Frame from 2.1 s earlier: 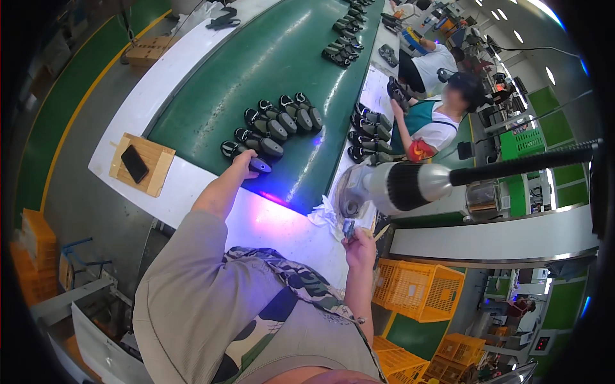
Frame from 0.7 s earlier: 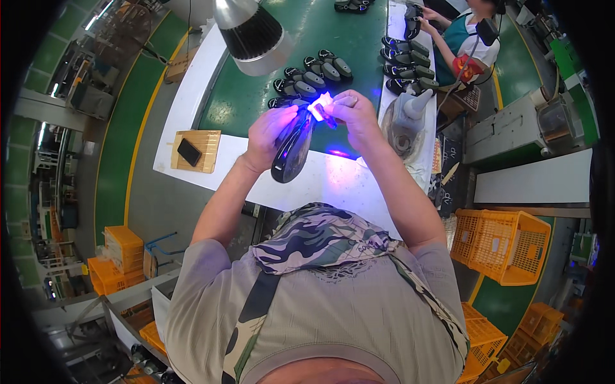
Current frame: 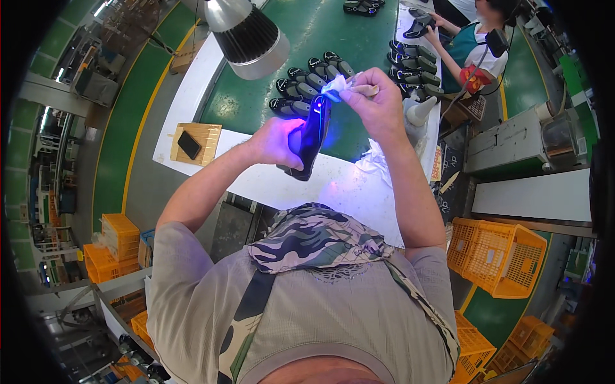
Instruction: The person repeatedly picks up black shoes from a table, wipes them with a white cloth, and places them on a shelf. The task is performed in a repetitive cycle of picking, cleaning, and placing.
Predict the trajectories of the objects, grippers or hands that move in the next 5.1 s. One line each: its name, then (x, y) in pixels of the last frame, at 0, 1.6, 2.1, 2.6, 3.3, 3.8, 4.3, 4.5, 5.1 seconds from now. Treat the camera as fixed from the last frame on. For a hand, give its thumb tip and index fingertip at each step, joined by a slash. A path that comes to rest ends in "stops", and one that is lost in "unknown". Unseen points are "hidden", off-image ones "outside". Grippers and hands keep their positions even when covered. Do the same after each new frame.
small brush with white cloth: (341, 89) (326, 153) (261, 150) (229, 152) (262, 154) (408, 171) (393, 171) (363, 111) (365, 58)
glossy black shoe on green last: (309, 137) (259, 160) (195, 179) (69, 298) hidden hidden hidden hidden hidden
glossy black shoe on green last: (288, 107) (288, 107) (288, 107) (288, 107) (288, 107) (291, 122) (277, 118) (278, 119) (308, 116)
glossy black shoe on green last: (339, 65) (339, 65) (339, 65) (339, 65) (339, 65) (339, 65) (339, 65) (339, 65) (351, 68)
left hand: (300, 167)/(313, 136) (273, 171)/(266, 153) (217, 189)/(191, 173) (66, 292)/(64, 303) (124, 220)/(122, 220) (292, 120)/(286, 129) (280, 124)/(278, 122) (279, 127)/(276, 126) (307, 129)/(304, 129)
right hand: (344, 94)/(353, 89) (328, 154)/(335, 148) (265, 150)/(269, 144) (233, 148)/(233, 145) (265, 148)/(271, 151) (411, 168)/(412, 170) (398, 167)/(398, 170) (369, 110)/(370, 113) (368, 58)/(370, 61)

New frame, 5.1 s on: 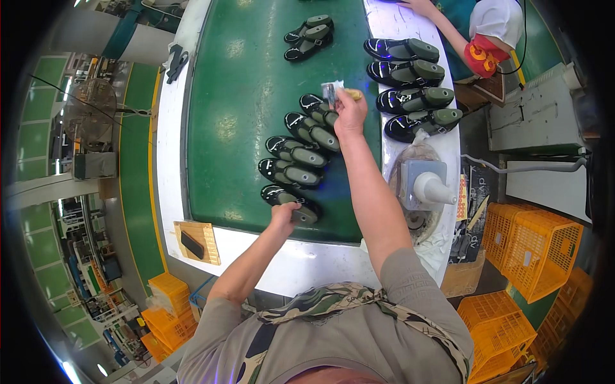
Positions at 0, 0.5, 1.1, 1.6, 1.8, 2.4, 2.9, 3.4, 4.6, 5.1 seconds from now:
small brush with white cloth: (335, 93) (371, 218) (367, 288) (299, 336) (299, 359) (296, 350) (299, 343) (272, 333) (244, 308) (319, 275)
glossy black shoe on green last: (290, 204) (314, 214) (290, 320) (286, 374) (291, 364) (304, 353) (286, 351) (243, 353) outside outside
glossy black shoe on green last: (322, 112) (334, 131) stops
left hand: (298, 203)/(296, 202) (315, 216)/(320, 208) (326, 312)/(310, 288) (287, 343)/(275, 354) (294, 338)/(280, 346) (314, 356)/(308, 325) (290, 350)/(289, 317) (240, 344)/(238, 326) outside (252, 358)/(247, 359)
right hand: (339, 91)/(344, 93) (376, 221)/(381, 216) (369, 291)/(382, 284) (305, 339)/(311, 330) (301, 363)/(305, 354) (304, 351)/(311, 351) (307, 344)/(311, 341) (276, 336)/(279, 329) (242, 307)/(241, 303) (320, 272)/(326, 269)

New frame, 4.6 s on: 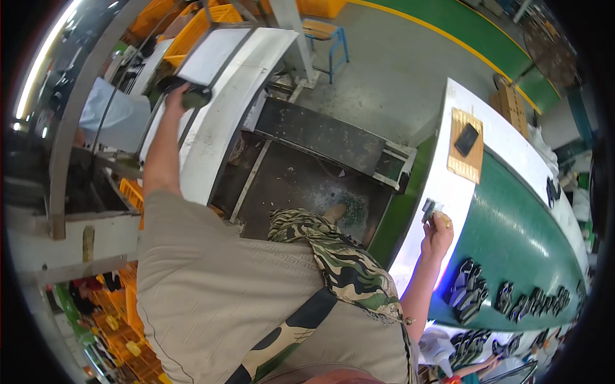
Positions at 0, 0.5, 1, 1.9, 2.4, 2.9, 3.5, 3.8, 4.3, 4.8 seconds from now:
small brush with white cloth: (431, 210) (430, 294) (411, 352) (418, 342) (434, 350) (473, 331) (469, 344) (475, 345) (470, 332) (455, 327)
glossy black shoe on green last: (185, 92) (215, 164) stops
glossy black shoe on green last: (459, 281) (459, 281) (456, 279) (451, 272) (483, 307) (460, 322) (460, 321) (454, 319) (459, 320) (464, 310)
left hand: (186, 84)/(188, 84) (289, 113)/(285, 102) (459, 279)/(450, 264) (447, 278)/(446, 273) (464, 312)/(482, 306) (464, 313)/(478, 324) (452, 313)/(469, 320) (437, 310)/(453, 311) (448, 316)/(457, 314) (465, 307)/(465, 303)
right hand: (436, 214)/(440, 214) (435, 298)/(432, 301) (410, 354)/(410, 355) (416, 345)/(415, 345) (433, 353)/(431, 353) (471, 333)/(470, 338) (467, 346)/(467, 349) (472, 347)/(472, 352) (466, 334)/(467, 340) (450, 331)/(453, 334)

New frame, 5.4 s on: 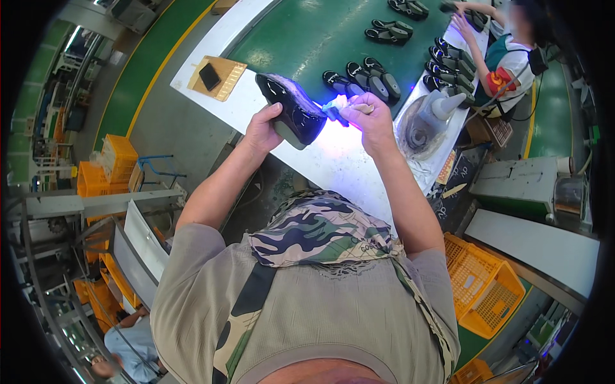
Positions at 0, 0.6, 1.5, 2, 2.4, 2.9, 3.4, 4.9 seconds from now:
small brush with white cloth: (339, 109) (268, 121) (231, 143) (354, 134) (421, 156) (412, 120) (421, 120) (341, 92)
glossy black shoe on green last: (290, 110) (214, 132) (135, 276) hidden hidden hidden hidden (131, 275)
glossy black shoe on green last: (343, 85) (343, 85) (343, 85) (343, 85) (340, 99) (361, 80) (365, 88) (315, 136)
left hand: (278, 105)/(292, 96) (223, 143)/(212, 128) (141, 278)/(142, 283) (308, 106)/(309, 114) (344, 98)/(347, 105) (365, 83)/(366, 86) (359, 104)/(366, 88) (313, 156)/(319, 132)
right hand: (344, 111)/(352, 106) (269, 120)/(275, 112) (230, 140)/(235, 135) (360, 132)/(366, 131) (427, 155)/(431, 158) (419, 121)/(424, 124) (423, 121)/(429, 122) (345, 99)/(357, 91)

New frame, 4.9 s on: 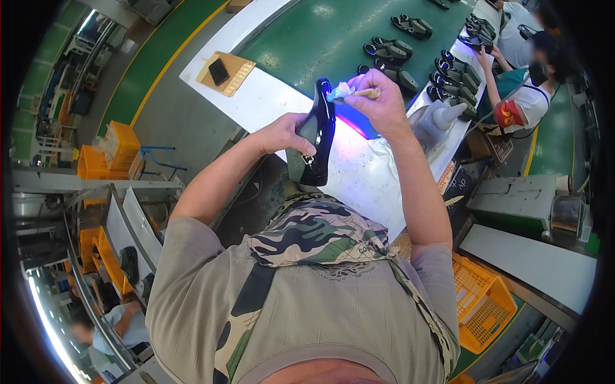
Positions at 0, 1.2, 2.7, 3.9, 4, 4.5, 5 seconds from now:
small brush with white cloth: (344, 92) (233, 135) (320, 128) (415, 184) (415, 170) (364, 90) (294, 97)
glossy black shoe on green last: (316, 132) (179, 152) (105, 237) stops
glossy black shoe on green last: (375, 77) (375, 77) (375, 77) (371, 110) (366, 97) (273, 90) (255, 136)
left hand: (313, 153)/(321, 131) (190, 154)/(192, 142) (142, 154)/(137, 153) (367, 106)/(370, 106) (354, 101)/(361, 97) (286, 111)/(283, 82) (273, 143)/(260, 109)
right hand: (348, 99)/(360, 92) (233, 132)/(241, 126) (326, 124)/(332, 128) (421, 183)/(424, 185) (421, 162)/(424, 164) (370, 92)/(374, 93) (295, 94)/(307, 90)

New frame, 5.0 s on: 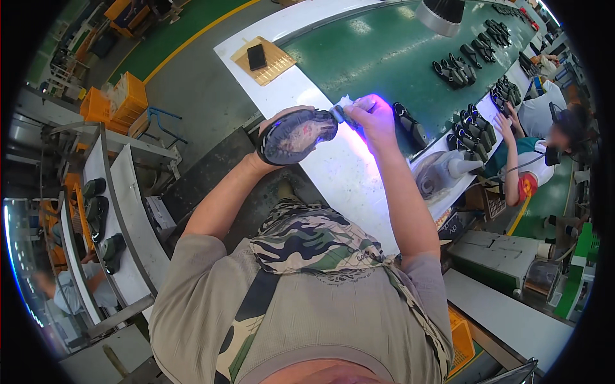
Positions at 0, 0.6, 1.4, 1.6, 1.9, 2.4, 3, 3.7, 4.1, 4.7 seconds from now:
small brush with white cloth: (345, 111) (290, 67) (239, 117) (251, 120) (264, 106) (269, 111) (265, 103) (282, 107) (327, 117) (408, 173)
glossy black shoe on green last: (296, 135) (271, 113) (209, 117) (206, 113) (204, 112) (184, 108) (91, 95) (71, 164) (69, 160) hidden
left hand: (313, 148)/(312, 111) (273, 147)/(280, 122) (223, 128)/(235, 114) (217, 121)/(228, 108) (210, 119)/(220, 104) (217, 120)/(206, 103) (108, 85)/(109, 85) (74, 161)/(75, 166) (119, 93)/(115, 97) (356, 109)/(344, 114)
right hand: (347, 109)/(359, 109) (294, 71)/(306, 65) (246, 118)/(253, 109) (258, 122)/(265, 112) (268, 109)/(277, 102) (271, 109)/(278, 104) (269, 98)/(275, 96) (286, 104)/(292, 101) (333, 114)/(335, 115) (413, 175)/(414, 179)

